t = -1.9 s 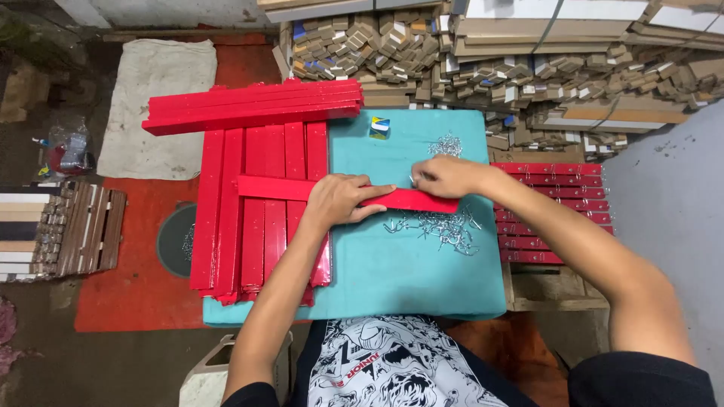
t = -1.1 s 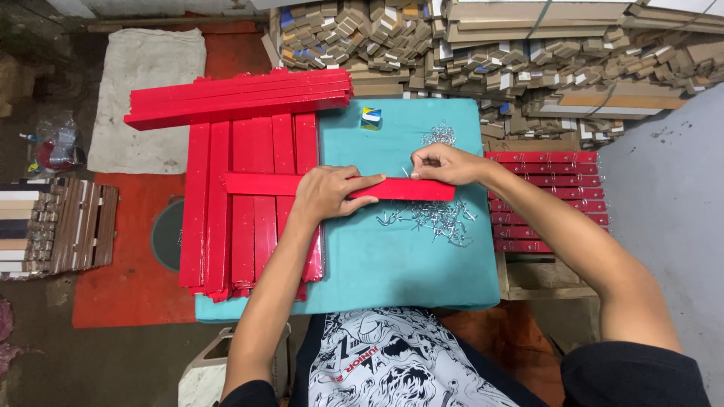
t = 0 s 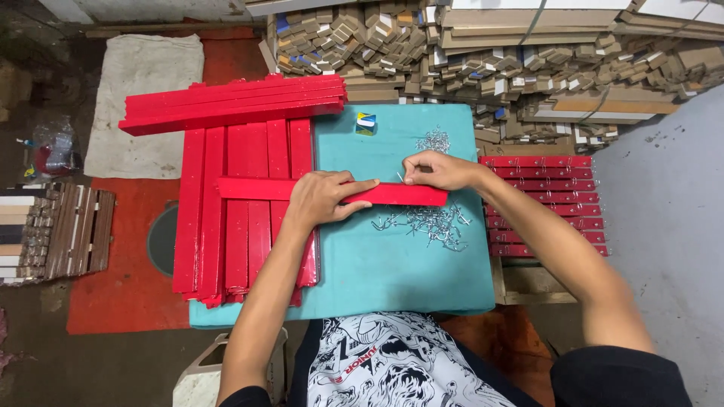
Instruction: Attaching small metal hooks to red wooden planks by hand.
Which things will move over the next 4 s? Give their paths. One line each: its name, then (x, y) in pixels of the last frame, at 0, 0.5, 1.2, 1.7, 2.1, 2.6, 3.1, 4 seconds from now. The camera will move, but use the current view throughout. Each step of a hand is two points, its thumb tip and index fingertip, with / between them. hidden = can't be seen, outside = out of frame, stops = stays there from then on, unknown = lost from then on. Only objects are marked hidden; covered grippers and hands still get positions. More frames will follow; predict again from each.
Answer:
right hand: (404, 183)/(409, 185) (406, 180)/(410, 185) (406, 186)/(410, 190) (406, 175)/(405, 182) (408, 188)/(403, 190) (412, 189)/(418, 192) (413, 175)/(416, 181) (436, 187)/(426, 188)

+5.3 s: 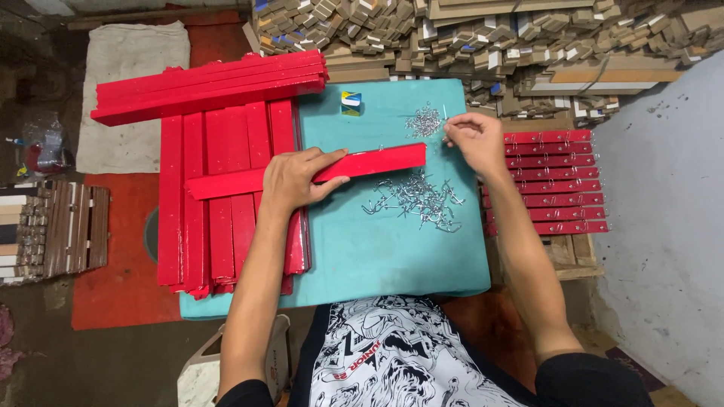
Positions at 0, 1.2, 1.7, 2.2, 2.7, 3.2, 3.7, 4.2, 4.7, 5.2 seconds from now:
right hand: (447, 130)/(449, 122) (409, 148)/(402, 149) (405, 148)/(400, 146) (422, 163)/(412, 156) (418, 157)/(412, 148) (380, 163)/(372, 155) (352, 154)/(351, 144) (346, 167)/(353, 153) (365, 156)/(377, 142) (394, 150)/(386, 143)

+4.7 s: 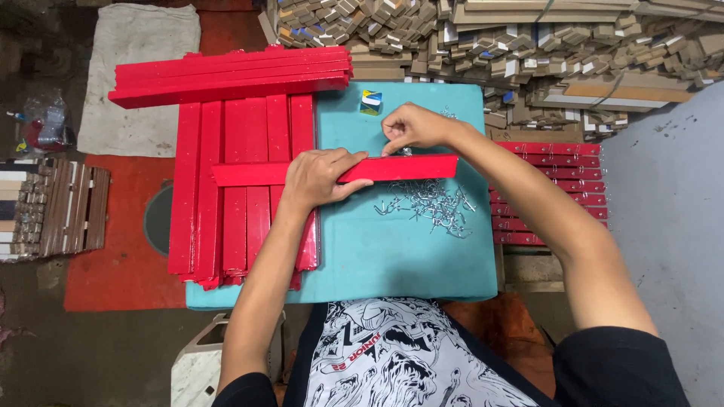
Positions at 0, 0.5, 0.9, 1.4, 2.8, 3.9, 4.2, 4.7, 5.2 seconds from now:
right hand: (383, 157)/(398, 144) (415, 154)/(407, 146) (439, 153)/(428, 143) (439, 153)/(430, 145) (407, 143)/(403, 146) (405, 162)/(408, 162) (384, 158)/(394, 151) (383, 153)/(382, 150) (432, 147)/(425, 142)

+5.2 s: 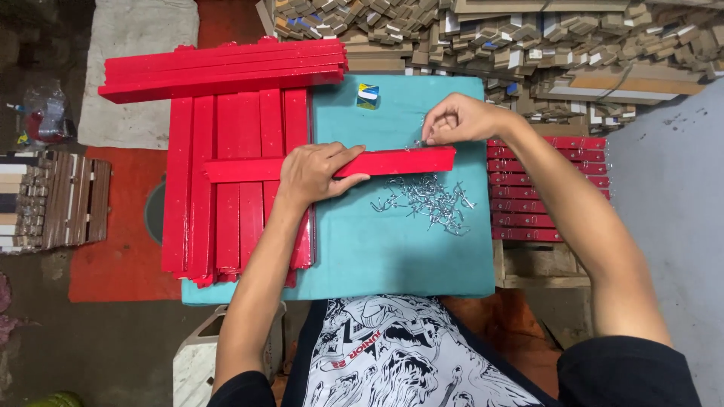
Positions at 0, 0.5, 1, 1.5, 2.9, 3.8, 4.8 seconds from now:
left hand: (365, 175)/(362, 151) (366, 177)/(364, 152) (367, 176)/(364, 155) (365, 167)/(368, 161) (366, 177)/(366, 162) (362, 170)/(363, 154) (367, 197)/(368, 173)
right hand: (429, 144)/(422, 140) (438, 149)/(431, 144) (450, 143)/(445, 136) (439, 177)/(425, 166) (415, 169)/(414, 167) (405, 151)/(410, 157) (422, 183)/(408, 187)

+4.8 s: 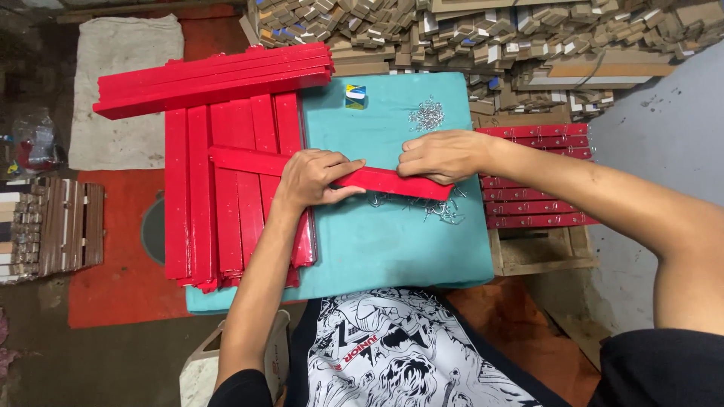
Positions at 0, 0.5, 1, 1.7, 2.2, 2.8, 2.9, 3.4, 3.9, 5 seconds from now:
red wooden plank: (330, 172) (322, 165) (330, 169) (326, 163) (328, 169) (324, 165) (325, 164) (324, 163) (340, 153) (415, 148)
left hand: (364, 187)/(363, 165) (361, 174)/(359, 154) (361, 181)/(359, 158) (356, 172)/(352, 147) (358, 180)/(356, 157) (360, 174)/(356, 151) (358, 171)/(354, 149) (356, 169)/(352, 147) (351, 164)/(347, 140) (339, 168)/(329, 145)
right hand: (415, 172)/(402, 177) (399, 157)/(404, 159) (411, 158)/(408, 162) (396, 134)/(397, 143) (409, 153)/(398, 160) (401, 147)/(416, 144) (402, 138)/(416, 144) (398, 141)/(395, 141) (428, 146)/(415, 131) (496, 142)/(495, 129)

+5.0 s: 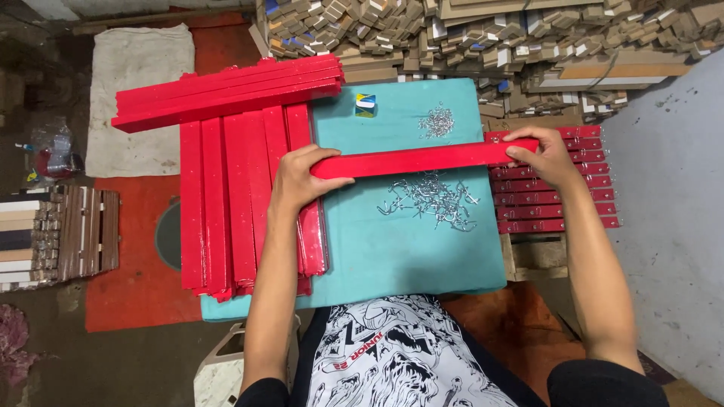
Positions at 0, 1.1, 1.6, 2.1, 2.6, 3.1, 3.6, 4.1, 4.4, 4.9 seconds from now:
red wooden plank: (425, 158) (414, 166) (408, 158) (409, 157) (419, 158) (416, 153) stops
small metal screw: hidden hidden hidden (442, 111) (418, 110) (402, 99) (351, 147) (337, 151) stops
right hand: (507, 150)/(506, 138) (468, 103)/(466, 100) (435, 126)/(432, 117) (442, 111)/(436, 105) (423, 112)/(414, 115) (406, 100)/(399, 102) (353, 143)/(349, 144) (339, 149)/(338, 154) stops

